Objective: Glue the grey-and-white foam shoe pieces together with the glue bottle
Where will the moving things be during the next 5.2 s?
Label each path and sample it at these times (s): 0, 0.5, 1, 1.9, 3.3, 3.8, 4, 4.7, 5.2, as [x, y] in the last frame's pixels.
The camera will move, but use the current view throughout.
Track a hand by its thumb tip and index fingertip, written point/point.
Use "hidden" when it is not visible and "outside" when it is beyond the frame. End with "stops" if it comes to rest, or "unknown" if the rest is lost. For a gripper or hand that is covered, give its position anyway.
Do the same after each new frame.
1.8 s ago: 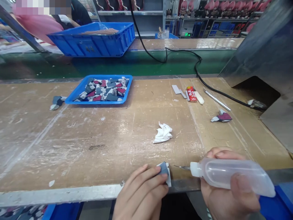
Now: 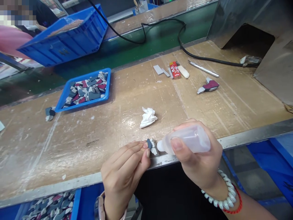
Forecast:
translucent glue bottle with needle tip: [185, 141] [197, 140] [200, 114] [193, 121] stops
grey-and-white foam shoe piece: [151, 146] [151, 146] [150, 153] hidden hidden outside outside outside outside
left hand: [147, 151]/[150, 155] [146, 150]/[150, 155] [146, 164]/[149, 152] unknown
right hand: [165, 141]/[177, 138] [182, 138]/[189, 128] [196, 121]/[207, 98] unknown

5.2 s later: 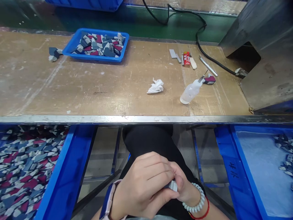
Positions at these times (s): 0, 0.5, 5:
grey, white and maroon foam shoe piece: [209, 79] [209, 79] [188, 176]
left hand: [183, 198]/[180, 184] [184, 198]/[179, 181] [189, 188]/[185, 170]
right hand: [179, 183]/[150, 184] [179, 181]/[154, 183] [215, 182]/[172, 167]

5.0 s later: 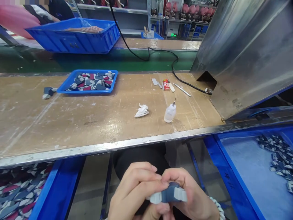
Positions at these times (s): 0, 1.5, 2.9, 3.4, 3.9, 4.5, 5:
translucent glue bottle with needle tip: [170, 113] [167, 112] [169, 114] [162, 111] [165, 112] [170, 109] [181, 108]
grey, white and maroon foam shoe piece: [169, 194] [146, 129] [149, 135] [149, 136] [149, 136] [153, 132] [154, 131]
left hand: [169, 205]/[167, 189] [143, 133]/[145, 131] [143, 141]/[150, 140] [142, 141]/[151, 140] [142, 141]/[151, 141] [150, 136]/[153, 131] [151, 134]/[153, 134]
right hand: [190, 196]/[158, 189] [162, 118]/[164, 113] [183, 128]/[176, 124] [173, 126]/[171, 125] [176, 126]/[173, 126] [176, 123]/[174, 116] [175, 119]/[176, 119]

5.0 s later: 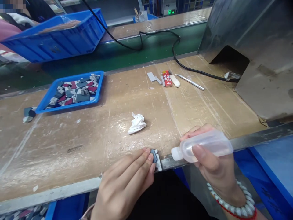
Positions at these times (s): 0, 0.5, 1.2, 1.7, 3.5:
translucent glue bottle with needle tip: [203, 147] [195, 154] [193, 167] [222, 139] [184, 147]
left hand: [151, 165]/[154, 165] [148, 159]/[154, 162] [146, 156]/[152, 161] [156, 176]/[156, 160] unknown
right hand: [188, 145]/[190, 140] [176, 160]/[181, 149] [173, 170]/[181, 149] [208, 132]/[215, 129] unknown

